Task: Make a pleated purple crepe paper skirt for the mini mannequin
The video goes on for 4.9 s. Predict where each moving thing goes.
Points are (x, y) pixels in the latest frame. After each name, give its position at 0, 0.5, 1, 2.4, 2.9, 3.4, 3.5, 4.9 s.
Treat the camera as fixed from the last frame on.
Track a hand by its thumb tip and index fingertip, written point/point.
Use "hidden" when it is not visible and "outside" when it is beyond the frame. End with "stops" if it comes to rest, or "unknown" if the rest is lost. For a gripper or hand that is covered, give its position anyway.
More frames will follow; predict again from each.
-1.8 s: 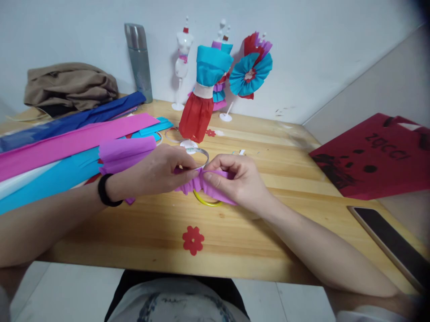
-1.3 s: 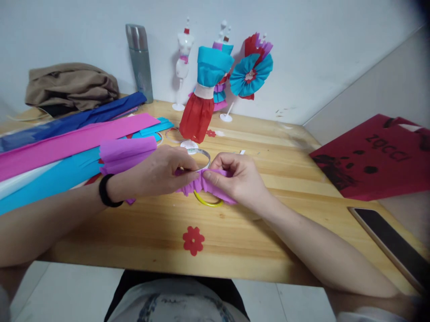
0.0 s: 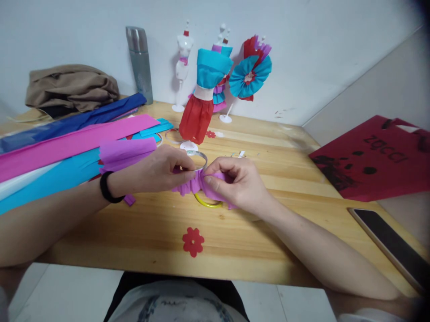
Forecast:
pleated purple crepe paper strip: (200, 182) (200, 183) (202, 183) (193, 183) (187, 189) (198, 181) (199, 178) (212, 164)
thin roll of white tape: (196, 160) (197, 160) (198, 161) (195, 162) (189, 169) (202, 157) (204, 153) (216, 144)
left hand: (196, 174)/(177, 183) (200, 174)/(179, 183) (202, 177)/(185, 185) (194, 135)/(194, 152) unknown
right hand: (204, 178)/(205, 184) (204, 175)/(207, 179) (201, 173)/(214, 175) (210, 182)/(211, 176) (205, 187)/(204, 183) (215, 177)/(216, 173) (222, 172)/(223, 169) (235, 165)/(234, 161)

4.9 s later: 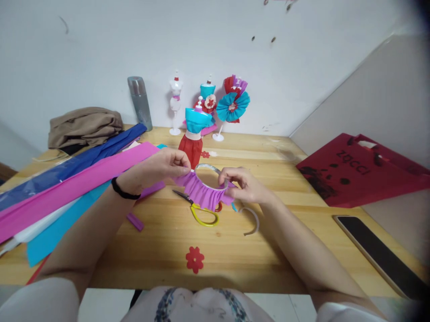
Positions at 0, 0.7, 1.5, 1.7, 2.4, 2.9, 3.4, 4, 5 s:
pleated purple crepe paper strip: (205, 195) (209, 172) (206, 149) (205, 149) (205, 149) (204, 147) (205, 147) (204, 146) (201, 155)
thin roll of white tape: (208, 174) (217, 159) (215, 138) (215, 138) (214, 137) (214, 136) (214, 135) (213, 133) (213, 141)
left hand: (193, 173)/(187, 174) (191, 160)/(185, 161) (184, 140)/(181, 139) (183, 139)/(181, 138) (184, 137)/(181, 137) (185, 136)/(181, 136) (185, 136)/(181, 135) (185, 136)/(180, 135) (181, 136)/(182, 137)
right hand: (224, 192)/(223, 188) (223, 168)/(233, 170) (215, 144)/(229, 150) (215, 144)/(229, 149) (213, 143)/(228, 147) (213, 140)/(226, 144) (212, 137)/(226, 140) (212, 136)/(224, 139) (207, 150)/(224, 158)

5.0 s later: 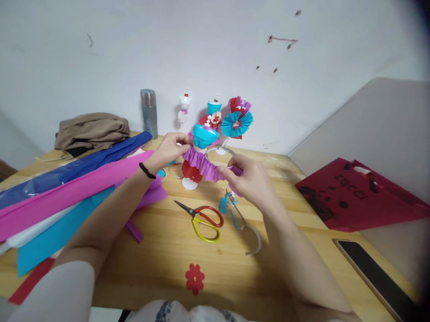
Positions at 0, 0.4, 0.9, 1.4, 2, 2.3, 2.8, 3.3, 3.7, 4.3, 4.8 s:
left hand: (189, 148)/(191, 149) (195, 154)/(189, 150) (195, 151)/(190, 152) (196, 151)/(193, 152) (197, 152)/(193, 152) (195, 155)/(195, 155) (194, 157)/(195, 157) (193, 157)/(195, 160) (192, 159)/(191, 158) (191, 156)/(186, 152) (195, 151)/(188, 150)
right hand: (215, 164)/(230, 173) (217, 164)/(229, 172) (216, 168)/(228, 176) (214, 170)/(224, 178) (214, 171)/(223, 179) (213, 171)/(223, 178) (213, 171)/(223, 179) (212, 172)/(222, 179) (215, 172)/(224, 178) (217, 170)/(226, 175) (217, 161)/(229, 168)

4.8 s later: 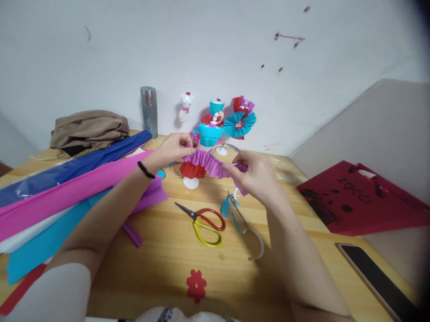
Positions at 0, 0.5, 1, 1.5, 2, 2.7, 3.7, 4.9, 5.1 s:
pleated purple crepe paper strip: (212, 165) (211, 165) (212, 162) (211, 163) (211, 163) (211, 162) (212, 172) (205, 200) (203, 204)
thin roll of white tape: (225, 155) (226, 155) (228, 152) (228, 153) (227, 153) (227, 152) (228, 160) (209, 190) (206, 194)
right hand: (220, 163)/(233, 170) (220, 164)/(232, 171) (221, 160)/(231, 166) (219, 160)/(231, 166) (219, 159)/(230, 165) (220, 159)/(231, 164) (224, 171)/(234, 177) (211, 209)/(212, 207) (208, 215)/(203, 205)

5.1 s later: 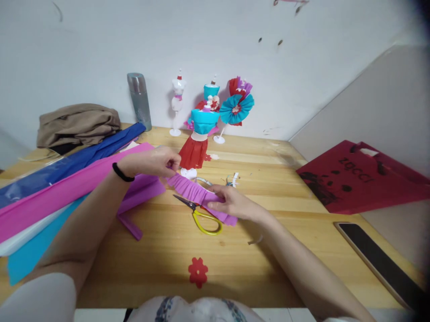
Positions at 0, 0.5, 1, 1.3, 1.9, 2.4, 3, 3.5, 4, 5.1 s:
pleated purple crepe paper strip: (201, 195) (200, 190) (197, 195) (198, 194) (200, 193) (213, 178) (205, 151) stops
thin roll of white tape: (204, 184) (205, 182) (206, 183) (204, 184) (206, 182) (224, 165) (222, 137) stops
left hand: (172, 173)/(170, 175) (176, 169)/(171, 169) (171, 171)/(168, 172) (171, 171)/(168, 172) (170, 173)/(165, 171) (198, 167)/(189, 166) (190, 143)/(182, 144) stops
right hand: (206, 205)/(201, 196) (208, 201)/(206, 196) (205, 207)/(200, 203) (205, 206)/(198, 198) (205, 199)/(208, 194) (221, 172)/(232, 178) (213, 142)/(226, 151) (211, 139)/(225, 148) (211, 140)/(225, 147) (212, 138)/(223, 143)

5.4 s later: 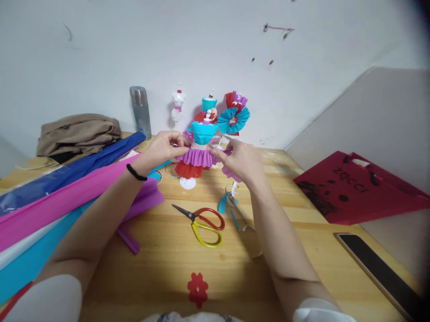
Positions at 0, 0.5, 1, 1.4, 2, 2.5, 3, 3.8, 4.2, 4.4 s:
thin roll of white tape: (222, 143) (221, 140) (220, 139) (220, 136) (218, 135) (218, 134) (219, 135) (222, 135) stops
right hand: (210, 147)/(220, 153) (210, 144)/(221, 146) (209, 143)/(218, 145) (209, 150)/(217, 142) (208, 147)/(217, 143) (206, 145)/(217, 146) stops

